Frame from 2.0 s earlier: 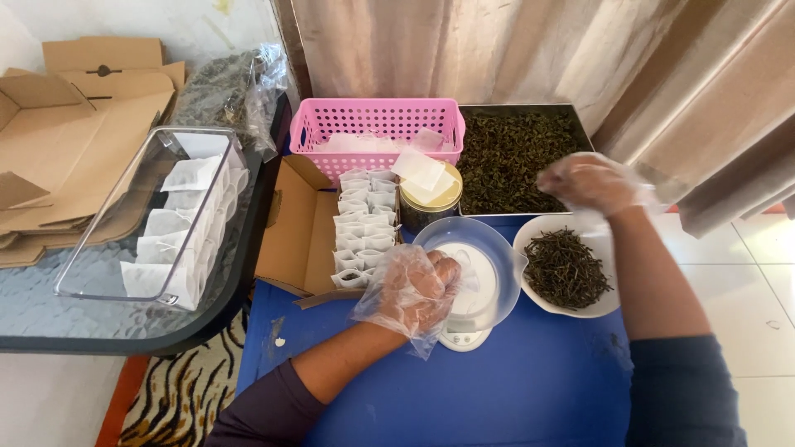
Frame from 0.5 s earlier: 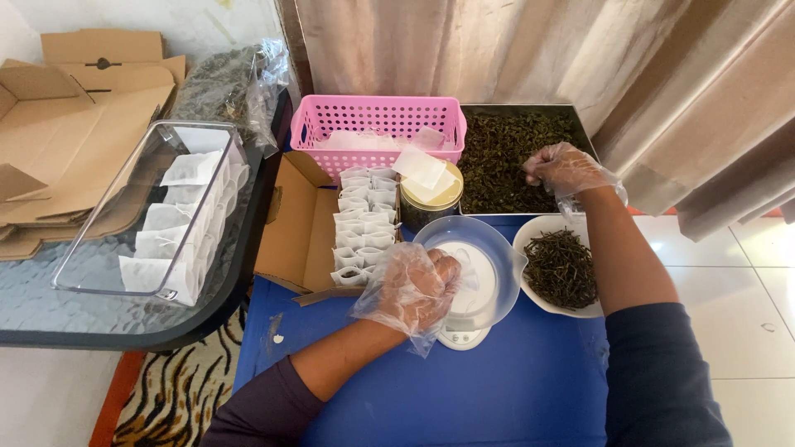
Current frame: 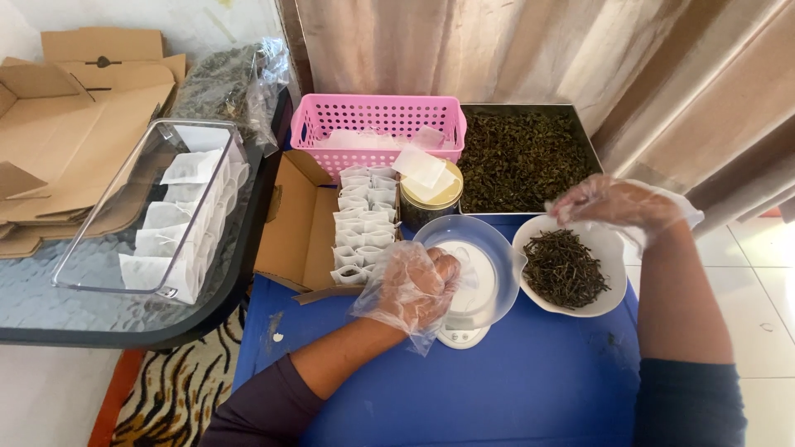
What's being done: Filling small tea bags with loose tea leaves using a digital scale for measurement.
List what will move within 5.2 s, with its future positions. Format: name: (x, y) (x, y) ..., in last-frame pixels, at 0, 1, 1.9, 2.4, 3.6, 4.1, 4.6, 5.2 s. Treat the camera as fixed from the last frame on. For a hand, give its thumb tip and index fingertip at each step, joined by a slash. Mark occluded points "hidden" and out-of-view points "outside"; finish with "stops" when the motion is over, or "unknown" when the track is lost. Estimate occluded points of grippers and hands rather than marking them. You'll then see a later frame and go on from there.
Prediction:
small white tea bag: (465, 273) (464, 270) (464, 273) (463, 272) (464, 273) (463, 271) (456, 257) (458, 257)
left hand: (449, 286)/(446, 272) (453, 279)/(445, 275) (450, 282)/(443, 276) (449, 281)/(441, 277) (447, 285)/(445, 275) (450, 280)/(442, 275) (443, 261)/(443, 258) (444, 262)/(445, 262)
right hand: (554, 218)/(553, 223) (580, 228)/(574, 223) (538, 172)/(534, 172) (518, 177)/(514, 172) (571, 217)/(564, 209) (505, 177)/(506, 173) (515, 210)/(511, 211) (527, 213)/(520, 215)

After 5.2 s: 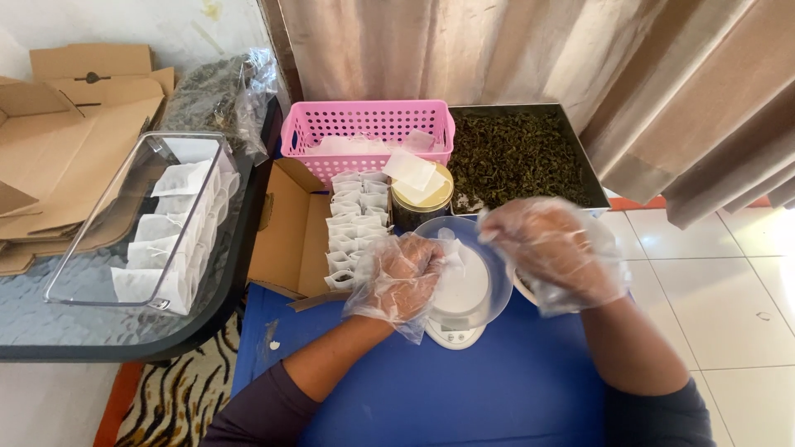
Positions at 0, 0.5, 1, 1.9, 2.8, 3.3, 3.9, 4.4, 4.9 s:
left hand: (436, 262)/(437, 263) (442, 263)/(433, 266) (441, 265)/(433, 267) (439, 261)/(434, 262) (451, 263)/(442, 253) (440, 263)/(445, 244) (441, 262)/(427, 271) stops
right hand: (515, 212)/(508, 213) (529, 174)/(534, 168) (526, 168)/(526, 164) (467, 248)/(459, 245) (456, 251)/(463, 261) (460, 266)/(463, 263) (533, 254)/(486, 229) (510, 153)/(511, 157) (526, 171)/(529, 175)

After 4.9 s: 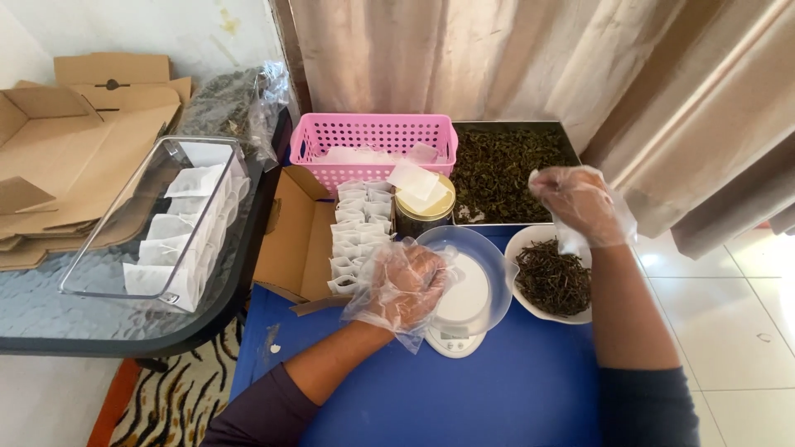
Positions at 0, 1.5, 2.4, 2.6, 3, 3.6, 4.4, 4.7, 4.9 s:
left hand: (440, 268)/(428, 277) (442, 267)/(430, 274) (440, 273)/(440, 263) (443, 268)/(428, 275) (445, 264)/(428, 273) (440, 261)/(428, 273) (445, 265)/(434, 272) stops
right hand: (527, 184)/(530, 187) (542, 194)/(536, 194) (564, 242)/(564, 244) (546, 255)/(549, 246) (530, 195)/(536, 199) (511, 192)/(506, 181) (465, 253)/(461, 258) (462, 257)/(454, 257) (469, 247)/(462, 252)

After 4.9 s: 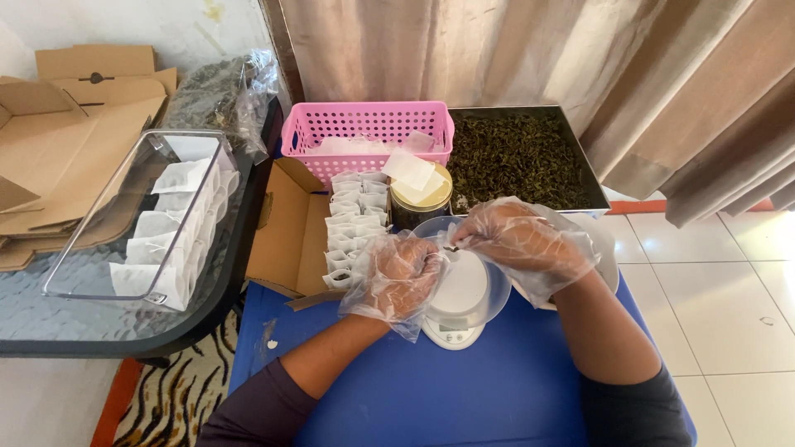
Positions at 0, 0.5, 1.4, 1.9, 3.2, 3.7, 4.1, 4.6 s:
pinch of dried tea leaves: hidden hidden hidden hidden (478, 228) (456, 259) (454, 262) (453, 268)
right hand: (466, 239)/(459, 244) (457, 246)/(451, 251) (465, 248)/(457, 248) (536, 164)/(542, 169) (478, 215)/(472, 224) (451, 253)/(447, 251) (456, 248)/(452, 254) (450, 263)/(447, 267)

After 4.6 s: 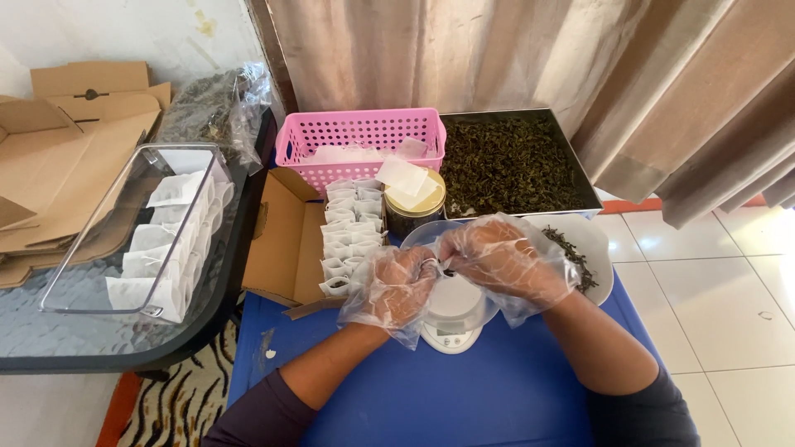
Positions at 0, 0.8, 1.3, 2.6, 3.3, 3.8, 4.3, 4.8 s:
right hand: (444, 267)/(441, 271) (439, 258)/(442, 261) (457, 267)/(450, 272) (463, 239)/(460, 243) (480, 232)/(458, 239) (550, 298)/(507, 269) (505, 192)/(491, 174) (522, 161)/(522, 161)

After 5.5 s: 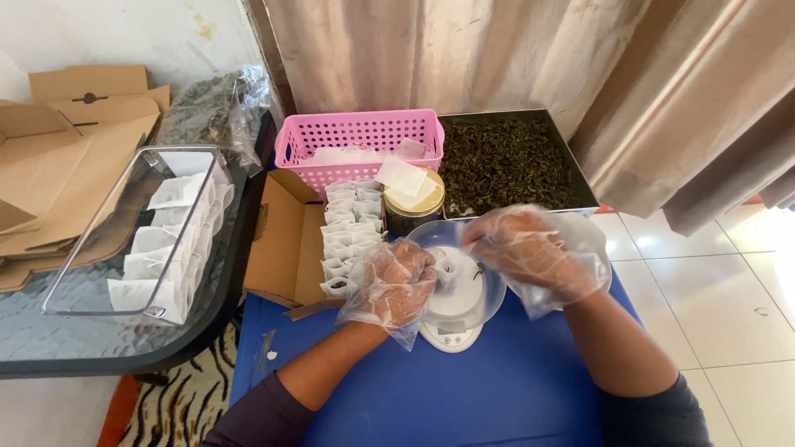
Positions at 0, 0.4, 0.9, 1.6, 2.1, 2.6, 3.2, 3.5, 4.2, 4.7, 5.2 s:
dried tea leaf strand: (477, 271) (466, 263) (452, 253) hidden hidden hidden hidden hidden hidden hidden hidden
right hand: (474, 253)/(471, 256) (465, 261)/(472, 272) (454, 246)/(444, 246) (483, 237)/(478, 235) (506, 185)/(504, 179) (508, 178)/(508, 167) (492, 180)/(491, 175) (510, 165)/(511, 162) (491, 184)/(501, 177) (490, 177)/(494, 167) (466, 168)/(469, 169)

